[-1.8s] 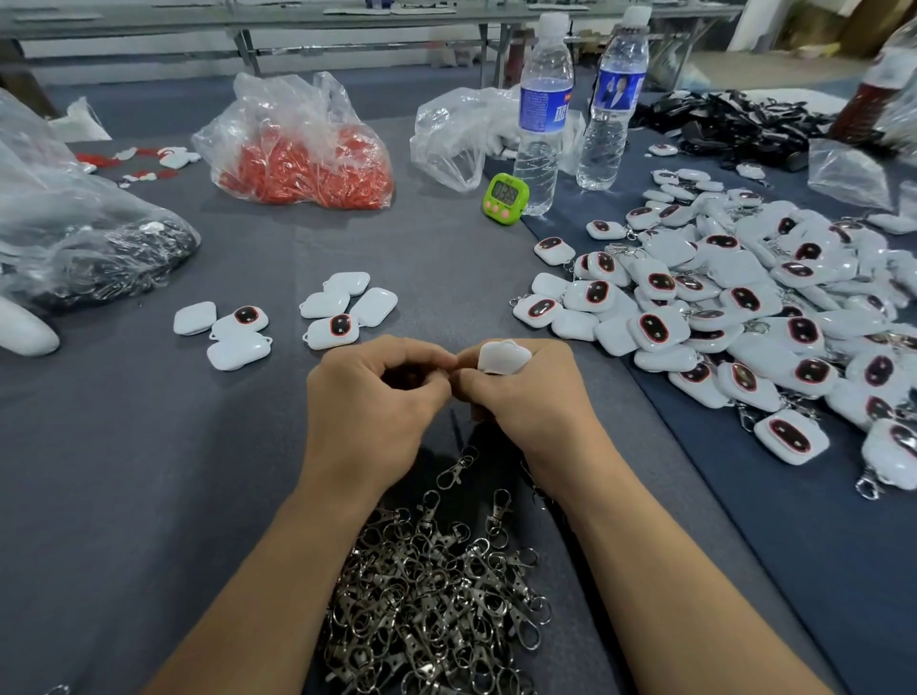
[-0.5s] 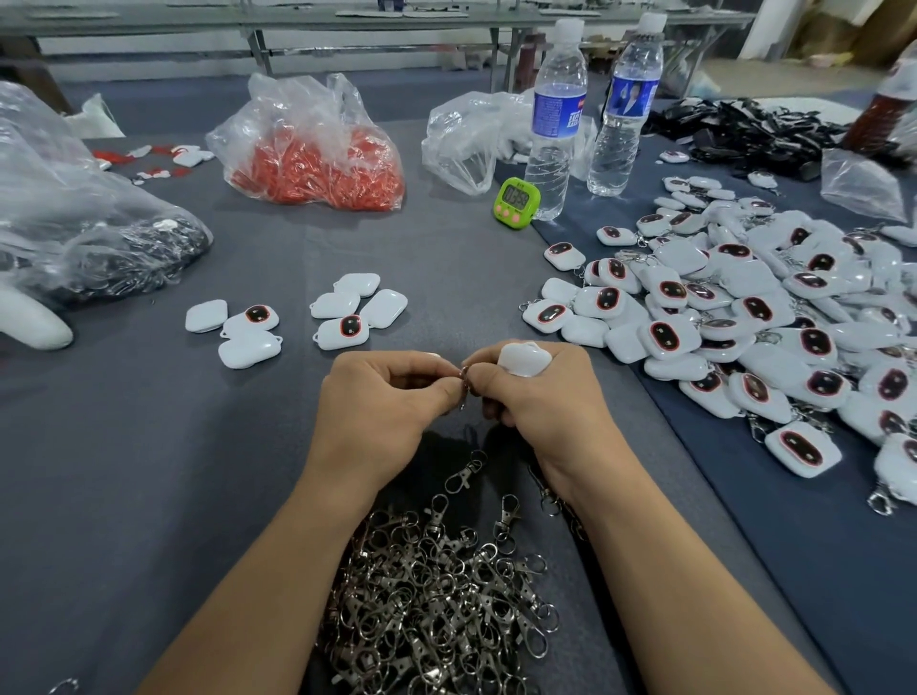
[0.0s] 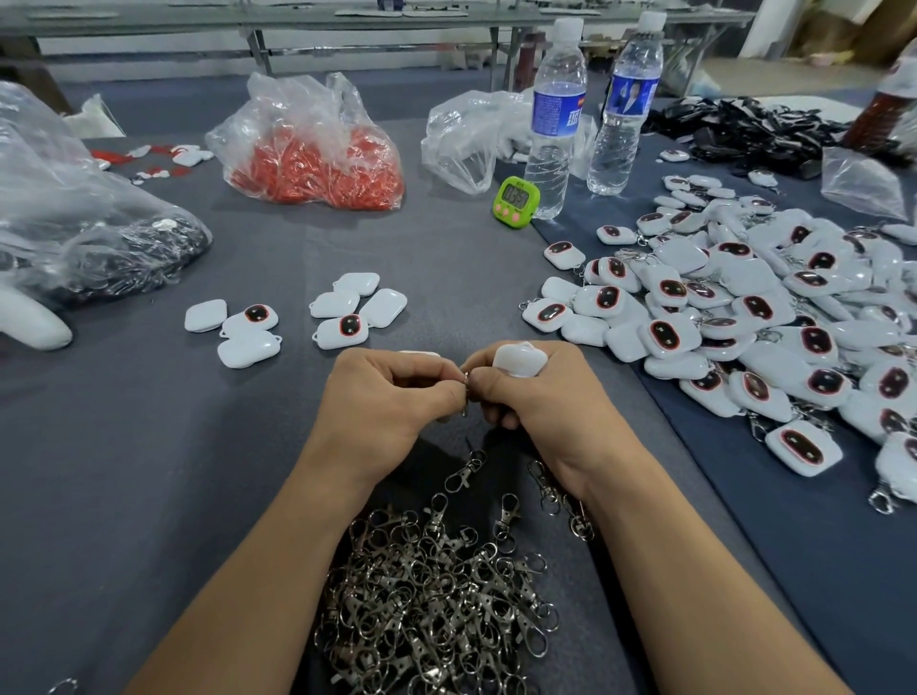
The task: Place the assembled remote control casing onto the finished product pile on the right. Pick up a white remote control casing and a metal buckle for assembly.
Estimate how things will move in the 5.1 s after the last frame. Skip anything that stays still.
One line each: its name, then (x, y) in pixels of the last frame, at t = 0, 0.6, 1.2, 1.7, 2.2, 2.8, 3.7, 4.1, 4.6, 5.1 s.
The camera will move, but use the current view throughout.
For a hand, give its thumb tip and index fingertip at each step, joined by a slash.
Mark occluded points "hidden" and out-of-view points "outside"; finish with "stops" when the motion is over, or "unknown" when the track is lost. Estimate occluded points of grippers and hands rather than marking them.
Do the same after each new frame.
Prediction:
white remote casing: (519, 360) (510, 350) (483, 373) (481, 372) (482, 367) (486, 379) (492, 355) (489, 349) (490, 360) (486, 341)
left hand: (459, 392)/(471, 385) (445, 398)/(436, 402) (455, 410)/(464, 400) (457, 407)/(462, 399) (458, 411)/(465, 401) (460, 404)/(464, 404) (475, 369)/(471, 369) (467, 355)/(486, 352) (458, 380)/(447, 411) (468, 346)/(489, 360)
right hand: (470, 382)/(458, 382) (496, 377)/(497, 352) (484, 378)/(469, 347) (483, 372)/(464, 352) (484, 367)/(468, 345) (484, 380)/(464, 352) (497, 357)/(487, 334) (493, 349)/(480, 333) (485, 364)/(476, 334) (492, 344)/(475, 325)

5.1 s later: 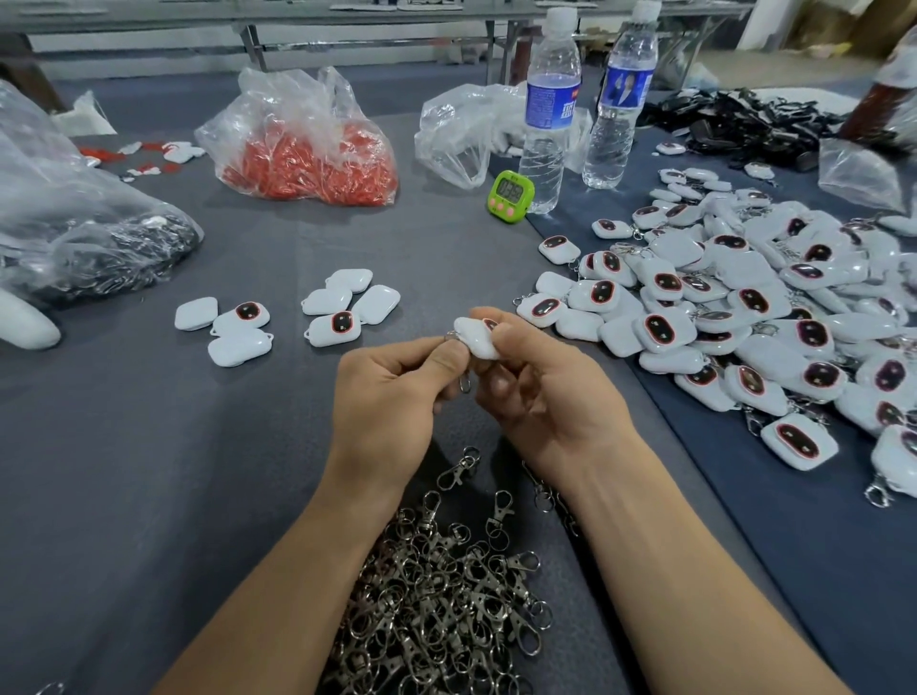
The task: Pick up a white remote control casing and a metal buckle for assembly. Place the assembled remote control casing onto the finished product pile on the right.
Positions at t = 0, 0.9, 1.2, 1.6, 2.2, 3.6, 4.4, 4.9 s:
white remote casing: (479, 337) (479, 343) (467, 355) (644, 240) (719, 280) stops
white remote casing: (406, 359) (406, 359) (406, 359) (405, 365) (464, 350) (497, 365) (478, 403) (479, 386)
metal swivel buckle: (464, 377) (449, 389) hidden hidden hidden hidden hidden hidden
metal swivel buckle: (458, 469) (458, 469) (458, 469) (458, 469) (458, 469) hidden (417, 408) (424, 389)
left hand: (459, 342)/(481, 355) (458, 352)/(469, 359) (443, 377)/(442, 402) (414, 363)/(402, 318) (448, 336)/(462, 364) (466, 426)/(470, 395) (434, 374)/(423, 365) (427, 355)/(416, 351)
right hand: (484, 339)/(467, 320) (485, 343)/(469, 322) (456, 357)/(451, 332) (602, 277)/(560, 257) (451, 380)/(442, 345) (465, 395)/(460, 368) (427, 428)/(434, 410) (430, 405)/(426, 396)

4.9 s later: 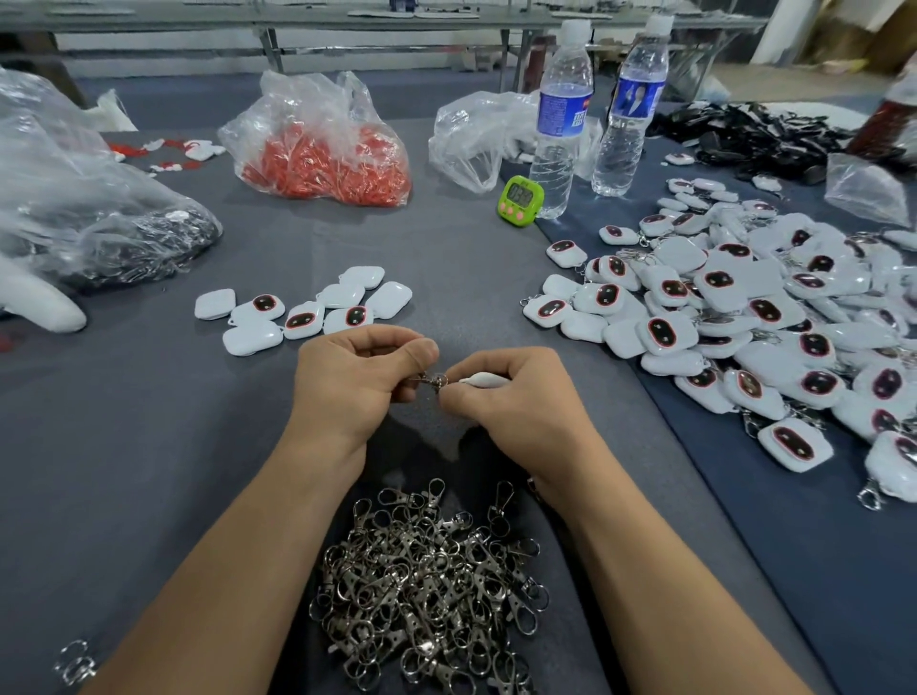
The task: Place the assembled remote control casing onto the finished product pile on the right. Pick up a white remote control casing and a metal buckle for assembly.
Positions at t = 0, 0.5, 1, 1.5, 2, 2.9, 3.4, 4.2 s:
white remote casing: (484, 380) (504, 361) (501, 361) (507, 358) (518, 352) (508, 364) (506, 358) (476, 362)
metal swivel buckle: (431, 381) (457, 364) (457, 370) (456, 373) (466, 366) (460, 394) (451, 376) hidden
left hand: (436, 349)/(425, 345) (451, 357)/(461, 348) (447, 364)/(457, 338) (456, 357)/(465, 339) (465, 362)/(464, 352) (457, 395)/(470, 390) (434, 361)/(444, 360) (455, 395)/(462, 384)
right hand: (437, 396)/(433, 387) (458, 365)/(448, 361) (453, 367)/(444, 368) (464, 363)/(456, 356) (466, 359)/(463, 350) (461, 390)/(458, 385) (460, 372)/(454, 354) (478, 370)/(469, 341)

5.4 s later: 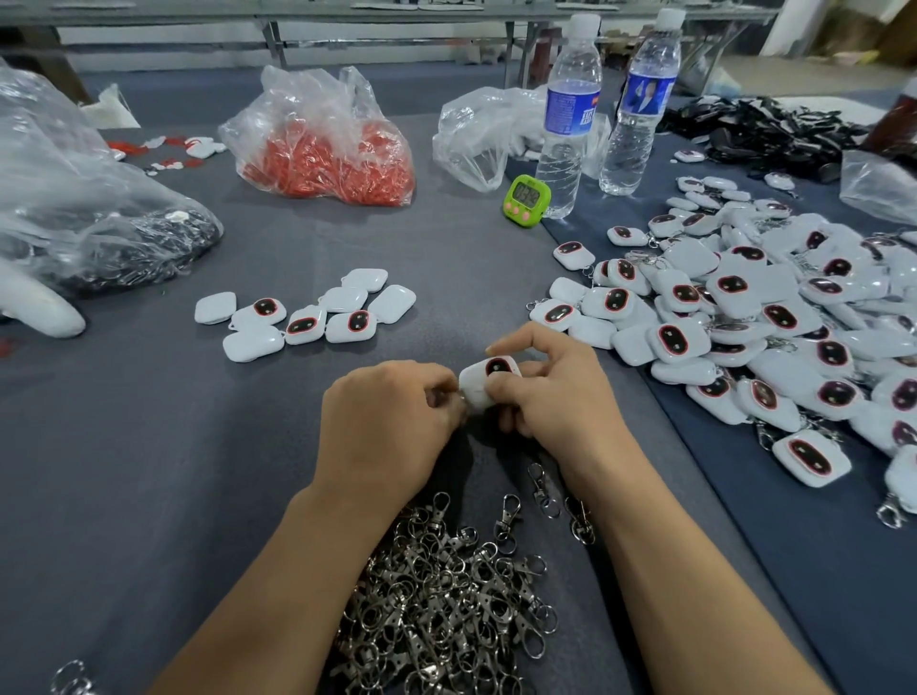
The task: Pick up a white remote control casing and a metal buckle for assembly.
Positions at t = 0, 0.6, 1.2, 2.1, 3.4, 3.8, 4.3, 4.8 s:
white remote casing: (489, 380) (495, 364) (497, 369) (492, 362) (477, 351) (494, 351) stops
metal swivel buckle: (461, 398) (463, 364) (468, 368) (469, 371) hidden (472, 380) (468, 368) (460, 351)
left hand: (466, 394)/(455, 397) (472, 376)/(480, 365) (470, 367)/(472, 361) (465, 374)/(468, 370) (440, 376)/(444, 389) (469, 357)/(479, 368) (479, 376)/(495, 358) (454, 349)/(461, 339)
right hand: (493, 390)/(488, 363) (496, 369)/(486, 349) (497, 373)/(484, 354) (493, 359)/(485, 342) (473, 355)/(471, 330) (498, 347)/(495, 327) (503, 347)/(502, 323) (491, 360)/(499, 339)

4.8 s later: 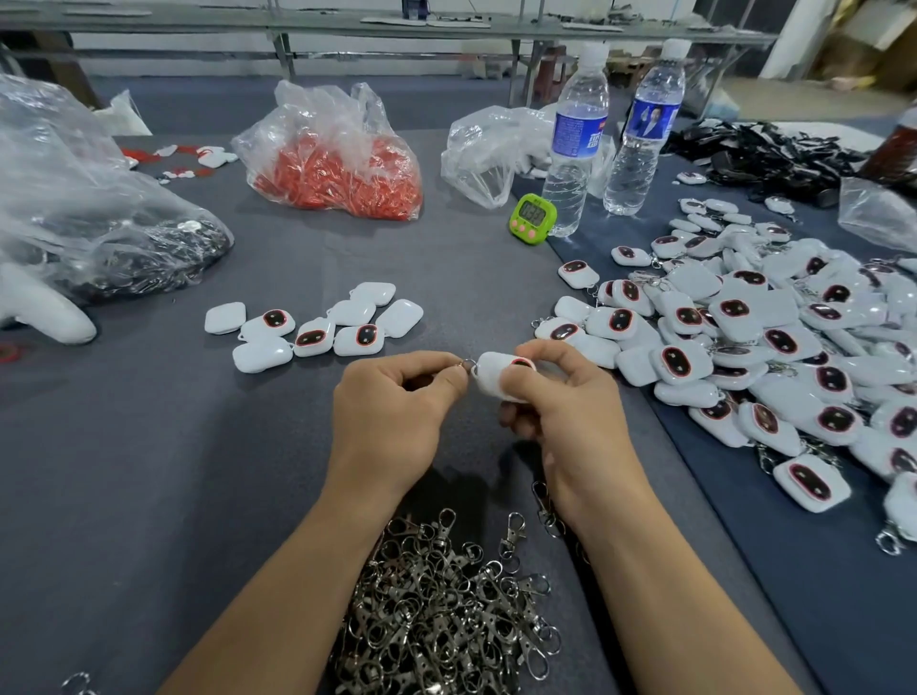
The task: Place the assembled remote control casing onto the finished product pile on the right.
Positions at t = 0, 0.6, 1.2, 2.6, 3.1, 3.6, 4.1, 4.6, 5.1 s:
white remote casing: (504, 375) (720, 373) stops
white remote casing: (358, 340) (358, 340) (382, 373) (490, 398) (486, 394) (499, 394) (518, 386) (532, 400) (537, 409)
white remote casing: (225, 318) (225, 318) (225, 318) hidden (347, 281) (353, 368) (363, 371) stops
white remote casing: (351, 312) (351, 312) (351, 312) (351, 312) (384, 354) (416, 394) (401, 403) hidden hidden
white remote casing: (372, 294) (372, 294) (372, 294) (372, 294) (409, 287) (426, 374) stops
white remote casing: (398, 318) (398, 318) (398, 318) (398, 318) (427, 315) (471, 391) stops
white remote casing: (314, 337) (314, 337) (314, 337) (314, 337) (392, 348) (429, 457) (444, 470) stops
metal swivel buckle: (513, 533) (513, 533) (513, 533) (513, 533) (513, 533) (513, 533) (515, 528) (485, 410) (484, 397)
left hand: (462, 366)/(470, 358) (465, 404)/(473, 388) (403, 384)/(389, 336) (268, 287)/(219, 292) (420, 315)/(421, 282) (445, 380)/(430, 331) (525, 537)/(500, 513) (470, 410)/(476, 411) (467, 404)/(484, 388)
right hand: (498, 379)/(506, 358) (501, 382)/(499, 357) (476, 418)/(458, 395) (497, 407)/(479, 382) (490, 403)/(474, 380) (505, 407)/(489, 378) (518, 397)/(515, 357) (507, 421)/(511, 367) (486, 412)/(484, 403)

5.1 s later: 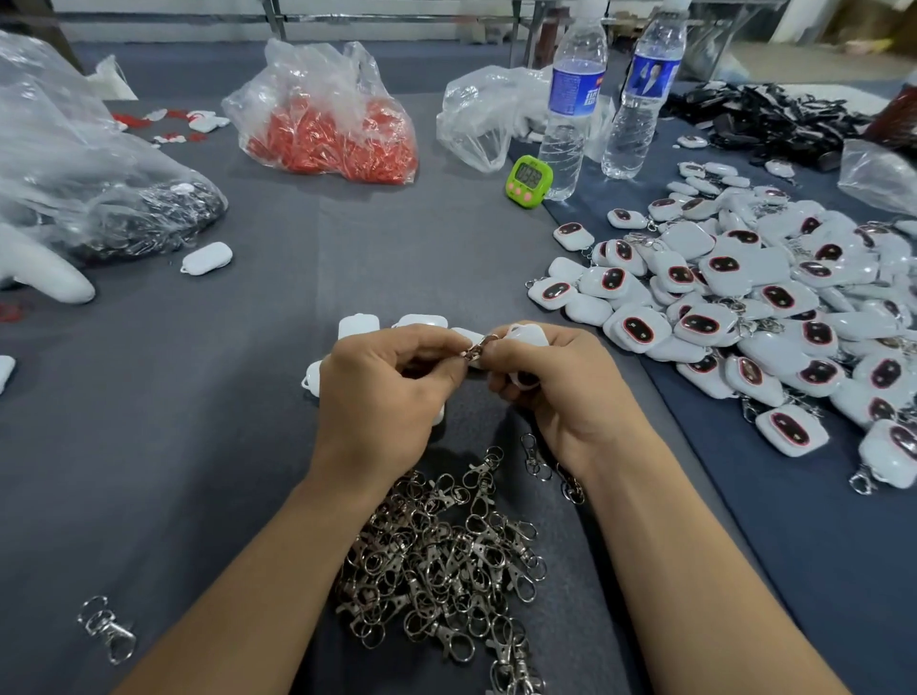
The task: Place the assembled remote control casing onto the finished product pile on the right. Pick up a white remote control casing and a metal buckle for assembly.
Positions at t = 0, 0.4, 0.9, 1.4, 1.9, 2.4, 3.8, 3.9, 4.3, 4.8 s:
white remote casing: (526, 353) (521, 352) (525, 346) (510, 345) (516, 345) (511, 353) (524, 350) (519, 352) (509, 350) (505, 371)
metal swivel buckle: (477, 348) (479, 343) (473, 339) (454, 341) (466, 374) (459, 379) (480, 381) (478, 384) hidden hidden
left hand: (461, 354)/(476, 336) (475, 352)/(481, 330) (449, 344)/(456, 331) (448, 332)/(452, 317) (459, 345)/(476, 333) (448, 344)/(465, 328) (474, 380)/(483, 371) (470, 383)/(475, 378) (472, 399)/(468, 401) (483, 402)/(492, 392)
right hand: (479, 362)/(477, 353) (476, 360)/(474, 356) (478, 350)/(483, 340) (453, 353)/(451, 349) (466, 358)/(461, 353) (458, 363)/(455, 354) (485, 385)/(474, 375) (479, 387)/(473, 379) (491, 368)/(497, 340) (500, 381)/(495, 349)

